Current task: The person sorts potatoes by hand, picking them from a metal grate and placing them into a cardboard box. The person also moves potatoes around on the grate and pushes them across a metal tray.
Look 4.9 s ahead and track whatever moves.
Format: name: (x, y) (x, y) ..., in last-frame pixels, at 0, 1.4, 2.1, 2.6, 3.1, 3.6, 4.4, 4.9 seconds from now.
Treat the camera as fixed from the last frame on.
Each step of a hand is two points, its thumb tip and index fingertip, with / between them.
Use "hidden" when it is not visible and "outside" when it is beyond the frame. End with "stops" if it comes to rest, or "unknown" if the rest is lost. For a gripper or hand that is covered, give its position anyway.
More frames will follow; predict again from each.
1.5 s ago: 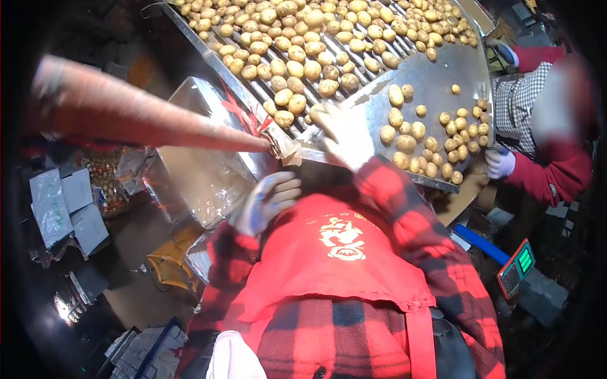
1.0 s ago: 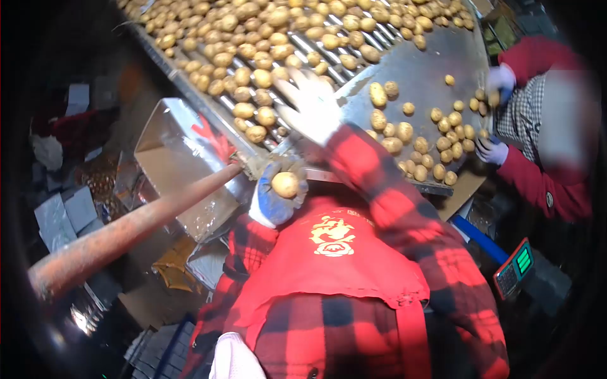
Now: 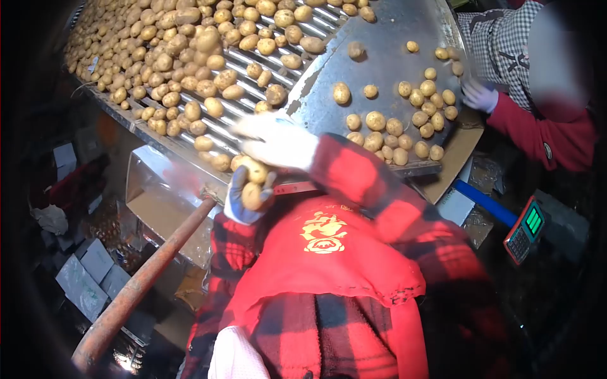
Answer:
handful of yellow potatoes: (253, 185) (253, 141) (249, 160) (253, 157) (239, 164) (265, 178) (256, 213) (191, 227)
handful of potatoes: hidden hidden hidden hidden hidden hidden (313, 86) (220, 242)
left hand: (239, 169)/(256, 154) (232, 126)/(261, 110) (224, 146)/(252, 129) (228, 143)/(257, 126) (217, 150)/(238, 129) (235, 166)/(269, 147) (232, 193)/(264, 184) (184, 249)/(190, 232)
right hand: (246, 140)/(235, 122) (262, 40)/(260, 20) (203, 32)/(197, 27) (174, 51)/(166, 43) (257, 125)/(237, 111) (321, 42)/(307, 26) (311, 70)/(303, 83) (216, 250)/(209, 237)

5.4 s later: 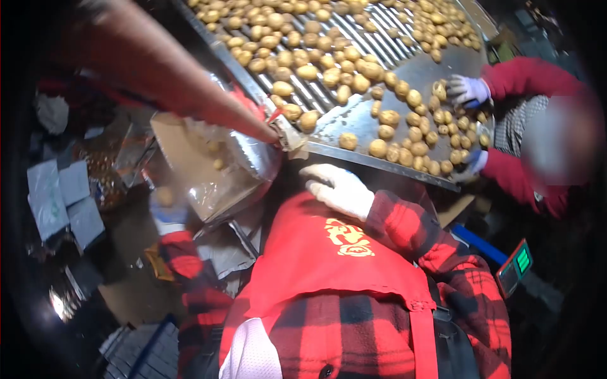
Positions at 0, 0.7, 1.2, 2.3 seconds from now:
pair of yellow potatoes: hidden hidden (334, 147) (353, 140)
left hand: (175, 188)/(172, 188) (332, 149)/(341, 155) (333, 124)/(342, 126) (347, 118)/(375, 120)
right hand: (312, 187)/(305, 173) (377, 83)/(372, 62) (414, 105)/(421, 86) (386, 133)/(388, 113)

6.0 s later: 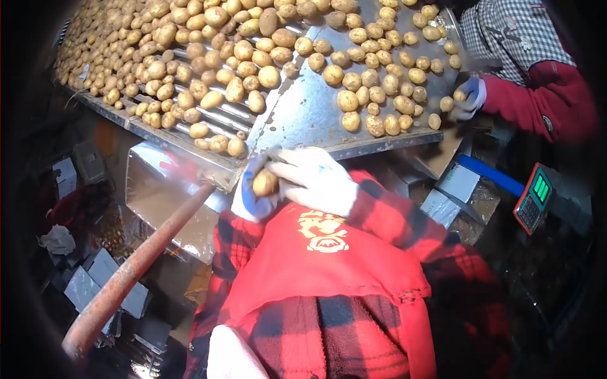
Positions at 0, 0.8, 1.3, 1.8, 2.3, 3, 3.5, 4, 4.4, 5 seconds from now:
pair of brownish potatoes: (265, 183) (315, 169) (224, 236) hidden hidden hidden hidden hidden hidden hidden
yellow potato: hidden (390, 116) (248, 217) hidden hidden hidden hidden hidden hidden hidden
few small potatoes: hidden hidden hidden hidden (319, 157) (303, 184) hidden hidden hidden hidden
left hand: (271, 167)/(280, 156) (315, 152)/(337, 149) (211, 226)/(219, 211) (250, 190)/(268, 186) (322, 143)/(336, 132) (297, 171)/(318, 168) (246, 238)/(249, 223) (236, 267)/(230, 263) (249, 236)/(253, 224) outside
right hand: (295, 178)/(285, 160) (404, 108)/(400, 89) (255, 231)/(252, 219) (377, 111)/(375, 94) (414, 108)/(411, 95) (350, 124)/(372, 107) (206, 278)/(186, 265) (270, 208)/(261, 202) (322, 122)/(317, 114) outside

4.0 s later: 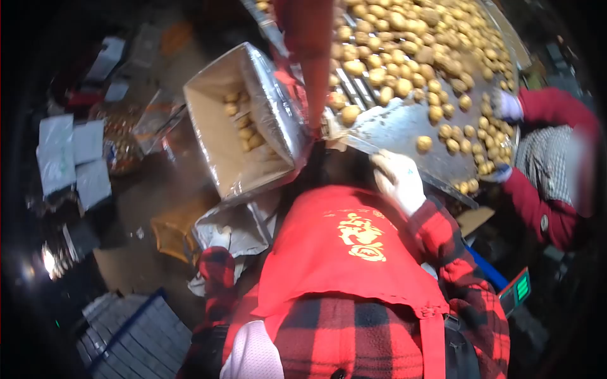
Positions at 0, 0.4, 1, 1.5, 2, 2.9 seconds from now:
large brown potato: hidden hidden hidden hidden (422, 41) (178, 163)
left hand: (230, 228)/(224, 220) (316, 190)/(320, 184) (441, 27)/(440, 10) (437, 34)/(440, 23) (435, 42)/(414, 27) (173, 163)/(170, 161)
right hand: (374, 171)/(373, 160) (419, 143)/(418, 135) (447, 43)/(455, 32) (438, 42)/(441, 43) (432, 45)/(426, 35) (407, 165)/(402, 150)

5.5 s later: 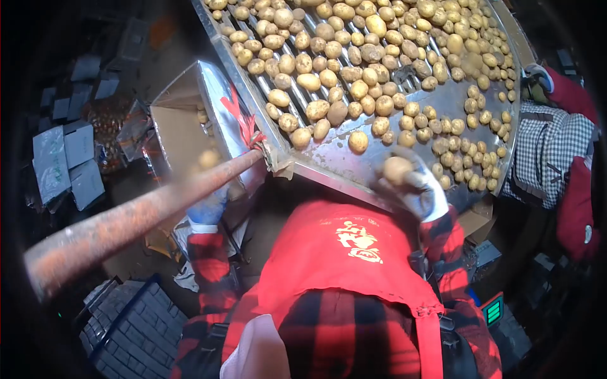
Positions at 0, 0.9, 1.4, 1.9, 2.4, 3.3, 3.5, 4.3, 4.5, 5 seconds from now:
round tan potato: (397, 171) (279, 211) (251, 213) (192, 224) hidden hidden hidden hidden hidden hidden
oval brown potato: hidden (342, 163) (358, 154) hidden hidden hidden hidden hidden hidden hidden
handful of small potatoes: hidden hidden hidden hidden hidden (338, 164) (321, 159) (342, 166) (340, 164) (335, 171)
left hand: (220, 182)/(219, 171) (268, 189)/(287, 185) (238, 198)/(259, 188) (182, 217)/(187, 211) (200, 178)/(203, 162) (343, 165)/(349, 145) (326, 142)/(335, 132) (349, 157)/(355, 147) (347, 153)/(354, 142) (339, 162)/(347, 152)
right hand: (406, 176)/(395, 149) (341, 172)/(345, 150) (353, 158)/(358, 147) (249, 230)/(222, 217) (315, 178)/(317, 163) (362, 149)/(366, 131) (366, 95)/(377, 71) (443, 137)/(447, 122) (457, 129)/(456, 119) (424, 71)/(430, 52)

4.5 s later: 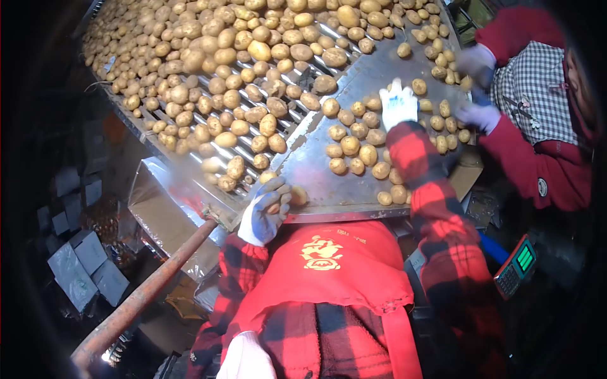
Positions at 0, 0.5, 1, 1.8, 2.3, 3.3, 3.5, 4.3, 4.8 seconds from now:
handful of small potatoes: (273, 206) (273, 213) (268, 223) (262, 238) (268, 202) (253, 197) (257, 198) (247, 233) (146, 282)
oval yellow potato: hidden (326, 55) (233, 280) hidden hidden hidden hidden hidden hidden
left hand: (273, 195)/(280, 179) (272, 204)/(279, 189) (252, 253)/(258, 244) (266, 228)/(272, 210) (254, 188)/(277, 176) (226, 182)/(258, 161) (224, 183)/(259, 159) (221, 217)/(247, 199) (134, 288)/(133, 272)
right hand: (392, 103)/(387, 92) (327, 65)/(324, 42) (245, 293)/(225, 273) (269, 159)/(257, 140) (281, 159)/(261, 145) (259, 152)/(251, 141) (265, 130)/(255, 123) (302, 163)/(288, 138) (257, 253)/(256, 252)

